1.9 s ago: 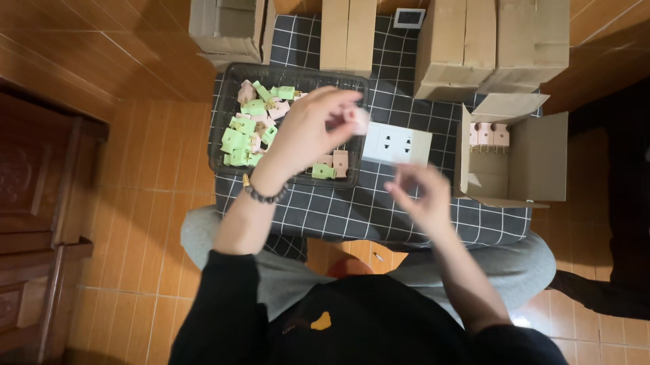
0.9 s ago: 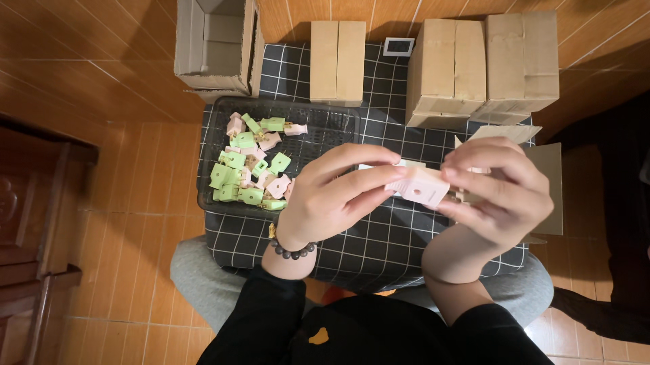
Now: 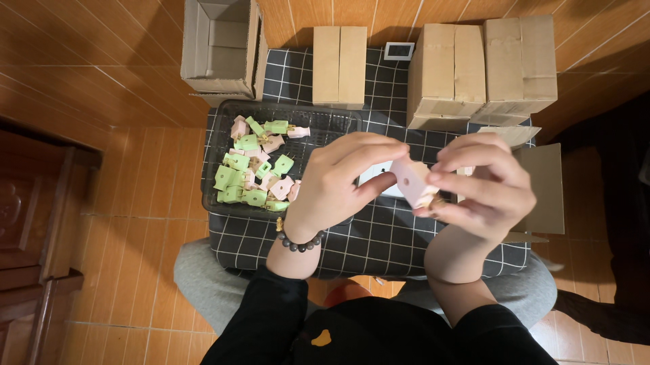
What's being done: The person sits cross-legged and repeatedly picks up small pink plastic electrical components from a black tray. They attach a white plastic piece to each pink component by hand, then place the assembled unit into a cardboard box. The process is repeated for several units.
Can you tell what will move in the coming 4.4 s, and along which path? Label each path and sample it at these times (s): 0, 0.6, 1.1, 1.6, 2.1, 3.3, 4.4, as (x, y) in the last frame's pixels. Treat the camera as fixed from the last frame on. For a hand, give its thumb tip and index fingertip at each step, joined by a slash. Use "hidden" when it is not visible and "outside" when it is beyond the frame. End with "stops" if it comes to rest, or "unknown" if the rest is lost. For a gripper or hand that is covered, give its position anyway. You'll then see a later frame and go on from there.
left hand: (403, 174)/(403, 149) (410, 200)/(414, 154) (418, 198)/(420, 157) (420, 196)/(427, 162) (402, 216)/(396, 164) (410, 194)/(415, 175) (414, 204)/(407, 163)
right hand: (421, 213)/(433, 181) (428, 200)/(441, 159) (408, 186)/(424, 142) (413, 213)/(428, 187) (426, 209)/(434, 173) (414, 171)/(413, 148) (432, 176)/(432, 149)

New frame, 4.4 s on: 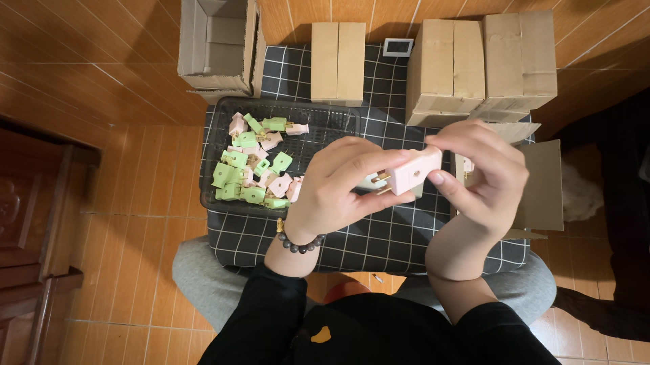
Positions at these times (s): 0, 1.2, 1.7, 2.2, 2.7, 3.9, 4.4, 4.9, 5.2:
left hand: (414, 196)/(406, 154) (396, 177)/(411, 165) (407, 179)/(414, 149) (399, 182)/(402, 148) (405, 189)/(407, 161) (406, 187)/(408, 150) (405, 178)/(403, 156) (397, 182)/(393, 156) (402, 201)/(386, 158)
right hand: (432, 168)/(432, 142) (428, 179)/(443, 161) (417, 206)/(445, 177) (442, 183)/(450, 152) (414, 159)/(403, 145) (426, 172)/(404, 174) (446, 193)/(431, 181) (436, 164)/(427, 166) (434, 162)/(427, 187)

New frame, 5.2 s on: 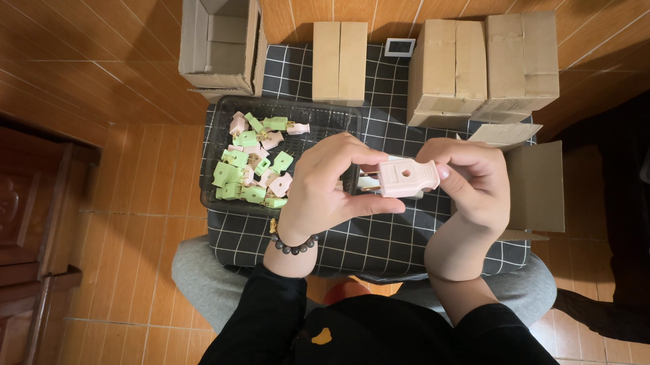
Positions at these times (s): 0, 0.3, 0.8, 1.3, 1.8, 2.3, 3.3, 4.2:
left hand: (403, 201)/(387, 158) (403, 186)/(397, 154) (397, 191)/(397, 145) (397, 182)/(400, 150) (383, 171)/(394, 158) (391, 188)/(388, 147) (393, 187)/(382, 144) (401, 194)/(396, 155)
right hand: (434, 163)/(427, 187) (437, 168)/(430, 178) (439, 168)/(431, 186) (453, 183)/(426, 177) (427, 179)/(422, 154) (430, 185)/(431, 164) (417, 162)/(419, 144) (431, 181)/(442, 156)

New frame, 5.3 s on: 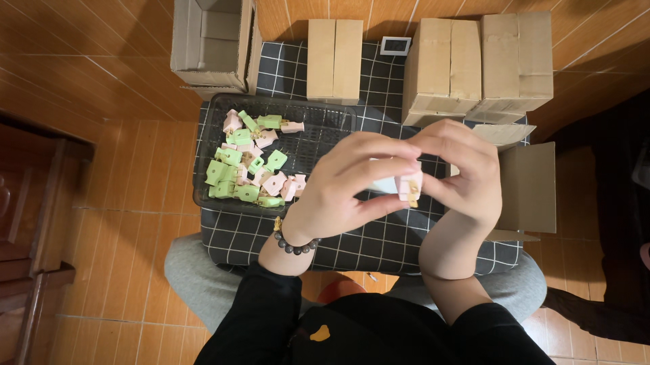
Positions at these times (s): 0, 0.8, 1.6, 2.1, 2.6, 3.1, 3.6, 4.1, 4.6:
pink plastic plug: (409, 182) (401, 173) (415, 169) (378, 161) (384, 163) (388, 164) (393, 165) (410, 178) (409, 199)
left hand: (414, 201)/(414, 167) (410, 182)/(401, 160) (412, 195)/(413, 152) (373, 175)/(377, 152) (377, 171)/(373, 162) (393, 164)/(388, 167) (386, 174)/(394, 158) (396, 176)/(405, 180) (418, 168)/(419, 163)
right hand: (410, 171)/(408, 154) (395, 186)/(413, 165) (431, 179)/(436, 159) (379, 182)/(393, 158) (387, 197)/(410, 156) (391, 198)/(410, 161) (394, 197)/(410, 164) (394, 194)/(409, 163) (388, 187)/(420, 148)

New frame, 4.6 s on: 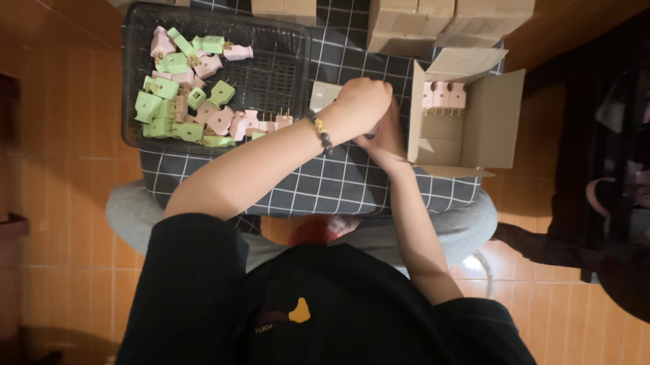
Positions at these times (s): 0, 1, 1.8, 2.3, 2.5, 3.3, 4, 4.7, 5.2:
pink plastic plug: (359, 143) (348, 197) (434, 143) (415, 161) (415, 161) (415, 161) hidden hidden hidden
pink plastic plug: (239, 126) (239, 126) (239, 126) (239, 126) hidden hidden (330, 122) (326, 112) (324, 119)
left hand: (377, 108)/(378, 102) (354, 210)/(349, 174) (334, 209)/(338, 198) (318, 214)/(321, 206) (249, 150)/(253, 148) (244, 139)/(240, 126) (292, 142)/(290, 109) (280, 121)/(275, 93) (293, 126)/(279, 85)
right hand: (342, 130)/(377, 84) (351, 211)/(358, 189) (431, 156)/(428, 143) (431, 141)/(445, 134) (356, 202)/(358, 203) (327, 219)/(328, 218) (326, 140)/(344, 104) (324, 123)/(335, 91) (320, 150)/(332, 101)

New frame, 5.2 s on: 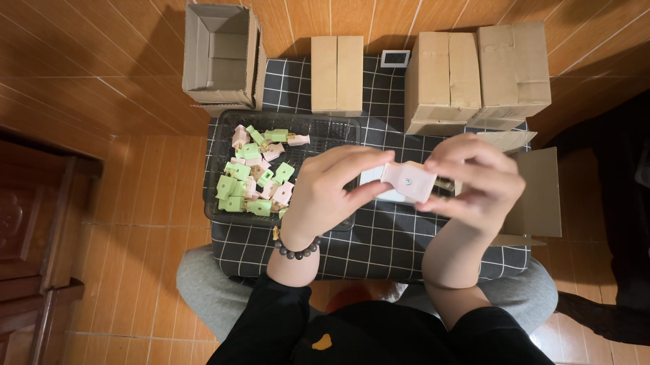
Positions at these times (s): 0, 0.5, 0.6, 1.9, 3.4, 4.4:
left hand: (391, 185)/(389, 155) (395, 194)/(386, 161) (390, 181)/(393, 156) (396, 192)/(397, 158) (393, 178)/(391, 143) (416, 213)/(408, 178)
right hand: (418, 203)/(430, 165) (432, 204)/(434, 156) (415, 205)/(431, 163) (412, 196)/(422, 164) (409, 196)/(425, 172) (403, 170)/(404, 150)

